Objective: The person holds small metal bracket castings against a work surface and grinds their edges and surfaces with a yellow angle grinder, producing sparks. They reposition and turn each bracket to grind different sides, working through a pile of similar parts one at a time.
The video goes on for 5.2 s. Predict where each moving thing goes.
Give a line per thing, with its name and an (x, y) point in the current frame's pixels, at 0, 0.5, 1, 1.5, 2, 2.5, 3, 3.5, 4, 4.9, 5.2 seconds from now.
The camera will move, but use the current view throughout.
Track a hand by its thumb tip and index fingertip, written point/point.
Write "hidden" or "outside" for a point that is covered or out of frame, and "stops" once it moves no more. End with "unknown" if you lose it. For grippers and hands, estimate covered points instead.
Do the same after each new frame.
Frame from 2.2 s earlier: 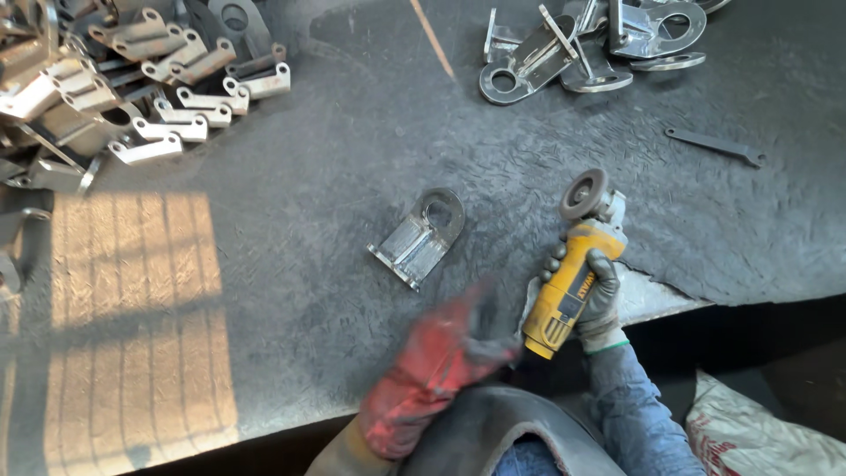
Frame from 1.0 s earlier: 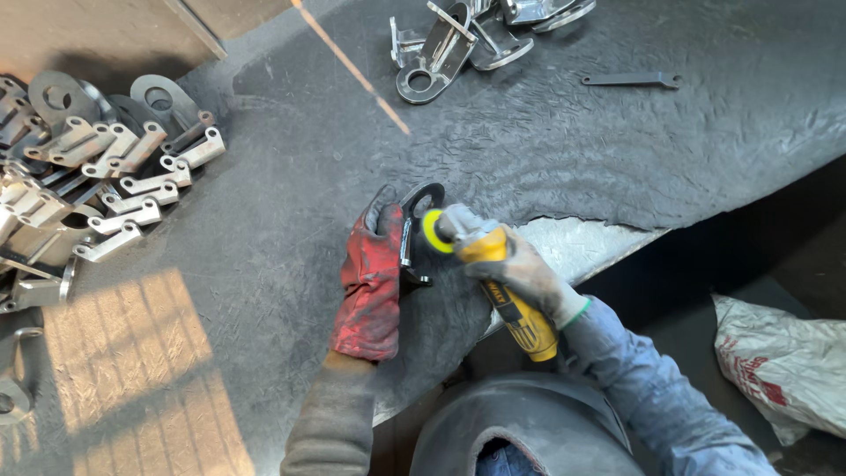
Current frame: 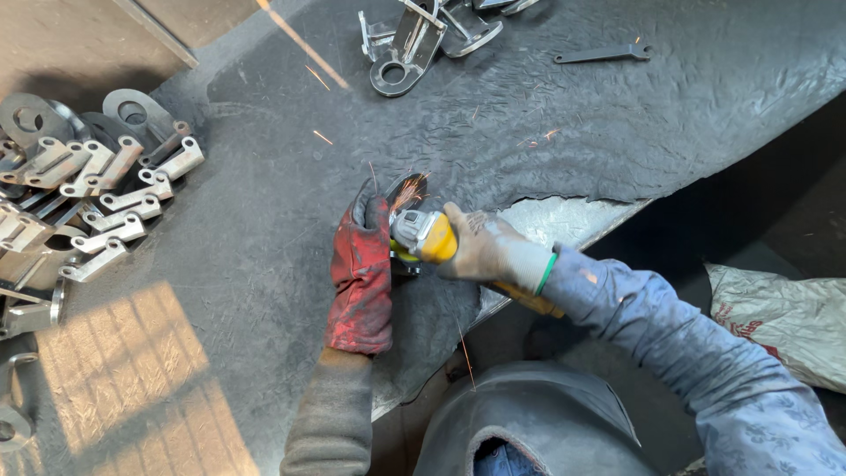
yellow angle grinder: (460, 251) (466, 243) (477, 253) (479, 254) (463, 242) (502, 235) (540, 218) (536, 219) (528, 220) (471, 251) (464, 239)
metal bracket with ring hole: (404, 222) (408, 223) (408, 224) (409, 225) (403, 226) (379, 223) (362, 267) (367, 251) (355, 253) (397, 252) (398, 250)
left hand: (381, 202)/(372, 184) (386, 236)/(373, 214) (386, 246)/(370, 225) (388, 250)/(369, 228) (385, 254)/(364, 230) (373, 260)/(347, 228) (415, 276)/(400, 270) (337, 203)/(319, 205) (332, 220)/(308, 197) (378, 179)/(380, 174) (379, 178)/(382, 171)
right hand: (436, 269)/(452, 200) (446, 255)/(465, 213) (448, 254)/(444, 223) (461, 270)/(481, 211) (441, 258)/(453, 215) (486, 223)/(487, 209) (543, 203)/(516, 201) (539, 203)/(508, 212) (531, 203)/(501, 212) (442, 257)/(444, 219) (436, 251)/(439, 209)

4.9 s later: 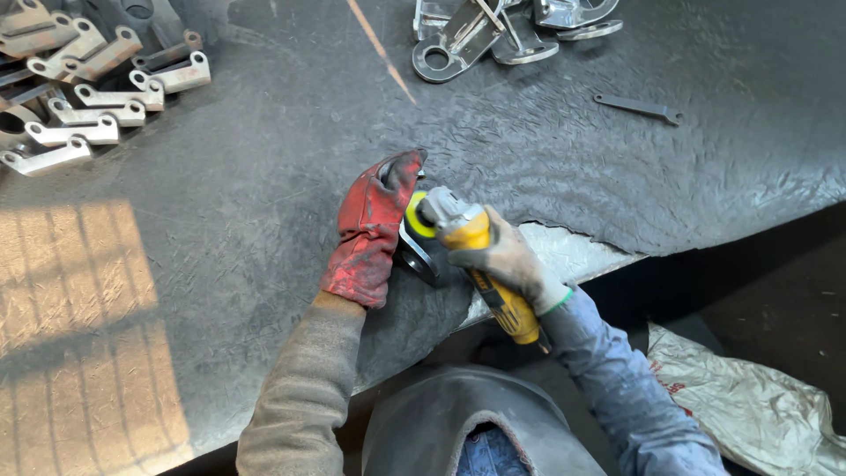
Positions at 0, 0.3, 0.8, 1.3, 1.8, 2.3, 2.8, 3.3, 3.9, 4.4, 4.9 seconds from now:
yellow angle grinder: (481, 258) (477, 244) (481, 246) (456, 251) (468, 264) (460, 258) (497, 274) (543, 268) (484, 283) (431, 280) (428, 277)
metal bracket with ring hole: (410, 241) (413, 239) (407, 236) (405, 242) (385, 236) (382, 240) (355, 240) (341, 233) (352, 265) (363, 243) (369, 244)
left hand: (414, 164)/(412, 159) (416, 163)/(416, 157) (407, 162)/(408, 158) (401, 160)/(403, 158) (386, 177)/(380, 166) (384, 175)/(377, 167) (320, 185)/(309, 166) (359, 304)/(362, 275) (327, 275)/(344, 240) (325, 260)/(339, 230) (330, 255)/(340, 223)
right hand: (454, 257)/(461, 220) (450, 250)/(458, 209) (453, 257)/(450, 206) (431, 260)/(455, 214) (438, 260)/(443, 229) (434, 263)/(442, 200) (471, 287)/(471, 246) (522, 271)/(524, 234) (456, 301)/(460, 244) (413, 308)/(410, 239) (413, 308)/(407, 233)

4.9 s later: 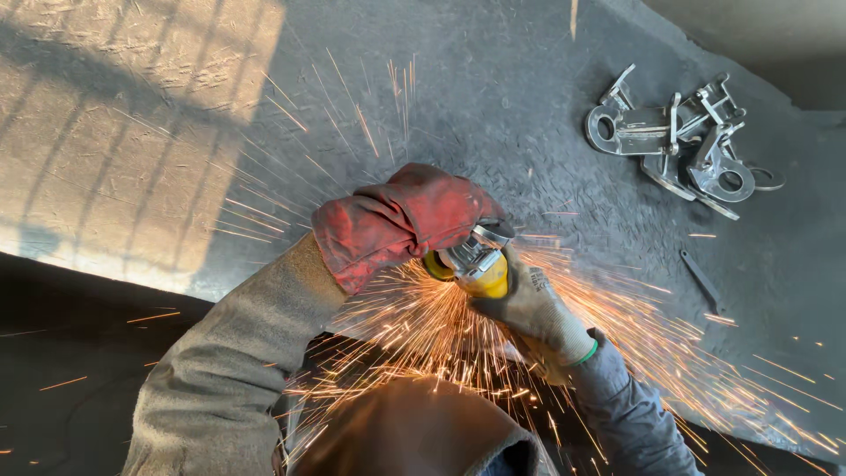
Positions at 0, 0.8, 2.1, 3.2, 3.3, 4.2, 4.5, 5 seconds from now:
yellow angle grinder: (494, 288) (546, 321) (516, 289) (548, 322) (546, 318) (553, 357) (594, 373) (569, 286)
metal bracket with ring hole: (486, 231) (484, 230) (493, 245) (486, 228) (488, 229) (514, 238) (476, 263) (524, 236)
left hand: (465, 219)/(484, 198) (467, 223)/(485, 194) (474, 240)/(491, 197) (480, 245)/(495, 192) (480, 246)/(495, 193) (485, 285)/(520, 218) (509, 298)/(581, 247) (560, 274)/(551, 232)
right hand: (468, 303)/(499, 241) (519, 326)/(529, 278) (485, 299)/(500, 245) (518, 324)/(519, 273) (517, 322)/(520, 274) (522, 354)/(528, 301) (567, 361)/(584, 324) (546, 285)/(578, 263)

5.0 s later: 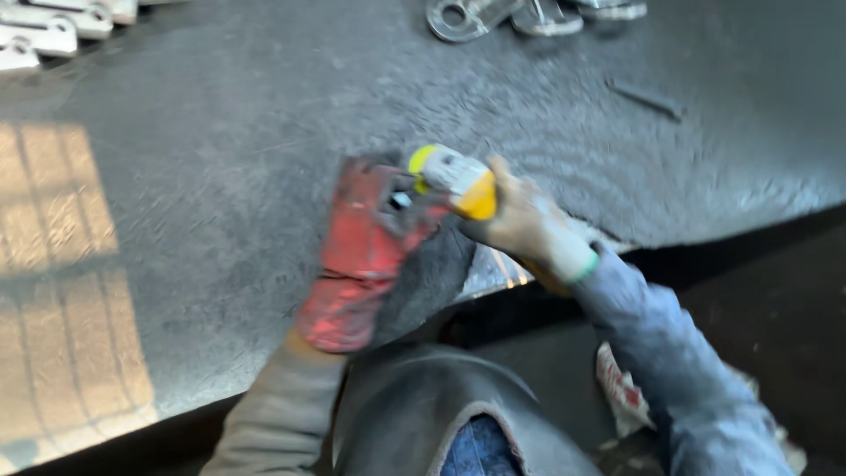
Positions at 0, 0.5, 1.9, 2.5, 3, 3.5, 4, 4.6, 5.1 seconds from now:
yellow angle grinder: (486, 208) (433, 211) (497, 273) (483, 244) (470, 253) (466, 248) (520, 244) (539, 241) (535, 240)
metal bracket with ring hole: (399, 200) (403, 197) (430, 182) (432, 187) (429, 188) (427, 187) (399, 251) (387, 286) (385, 232)
left hand: (445, 214)/(410, 185) (438, 204)/(422, 149) (463, 163)/(424, 173) (468, 164)/(430, 169) (463, 162)/(426, 166) (464, 163)/(427, 173) (406, 299)/(389, 271) (453, 237)/(442, 211) (348, 241)/(318, 229)
right hand: (463, 221)/(485, 180) (421, 216)/(425, 169) (476, 283)/(508, 233) (471, 254)/(496, 204) (461, 262)/(487, 207) (454, 256)/(483, 204) (510, 230)/(507, 217) (539, 232)/(522, 223) (529, 234)/(521, 222)

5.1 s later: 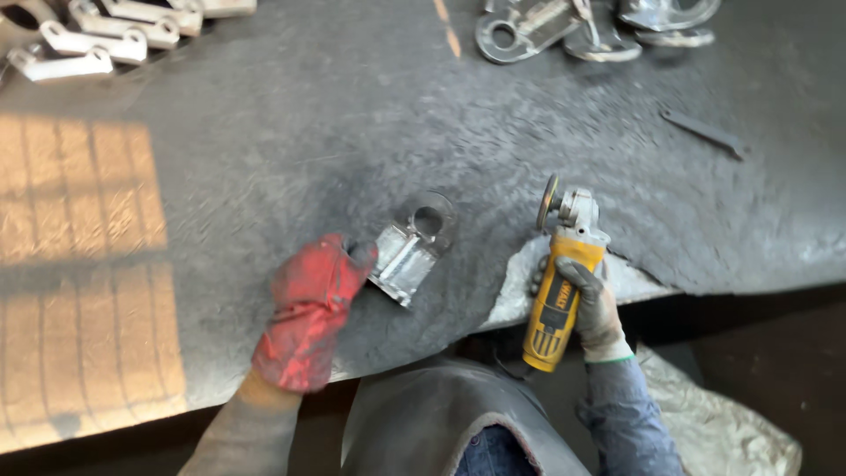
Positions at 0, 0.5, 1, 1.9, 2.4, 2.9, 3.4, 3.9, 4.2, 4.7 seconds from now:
yellow angle grinder: (567, 271) (456, 262) (422, 268) (477, 197) (486, 218) (504, 223) (527, 251) (522, 302) (533, 259) (505, 254)
left hand: (374, 255)/(347, 240) (392, 324)/(319, 250) (397, 326)/(319, 250) (445, 303)/(366, 226) (440, 299)/(364, 223) (437, 300)/(364, 222) (438, 294)/(358, 223) (425, 301)/(361, 224) (406, 284)/(370, 223) (404, 284)/(373, 225)
right hand: (561, 264)/(555, 250) (433, 280)/(454, 223) (406, 285)/(423, 228) (460, 219)/(490, 167) (452, 232)/(486, 143) (471, 234)/(484, 180) (496, 257)/(504, 211) (494, 307)/(499, 262) (506, 266)/(536, 221) (486, 258)/(513, 220)

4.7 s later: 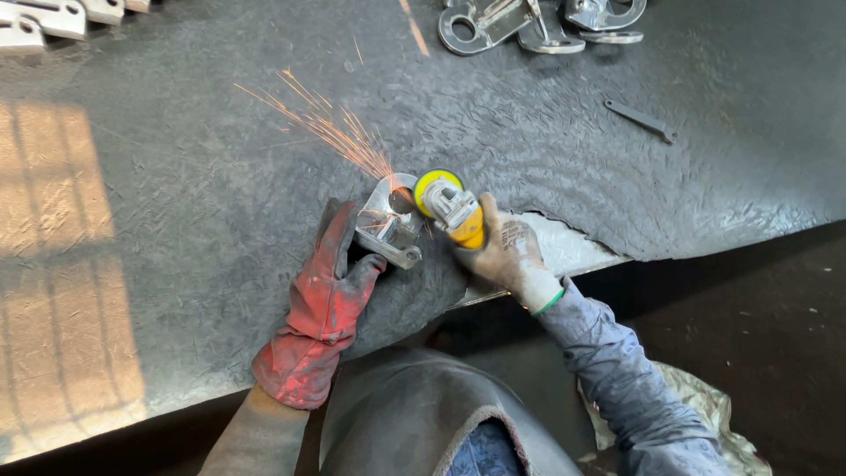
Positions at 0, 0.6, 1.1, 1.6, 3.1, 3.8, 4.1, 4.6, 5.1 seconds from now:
yellow angle grinder: (472, 235) (465, 256) (469, 279) (459, 239) (468, 220) (476, 231) (444, 228) (465, 218) (535, 259)
left hand: (378, 266)/(344, 207) (374, 265)/(344, 211) (369, 265)/(345, 209) (376, 266)/(354, 212) (380, 270)/(367, 220) (382, 271)/(367, 219) (381, 272)/(367, 220) (384, 271)/(368, 223) (402, 288)/(398, 237)
right hand: (454, 240)/(478, 203) (448, 269)/(476, 221) (451, 295)/(478, 233) (438, 251)/(464, 204) (444, 229)/(469, 192) (454, 243)/(480, 204) (420, 236)/(440, 190) (440, 225)/(462, 187) (503, 265)/(528, 230)

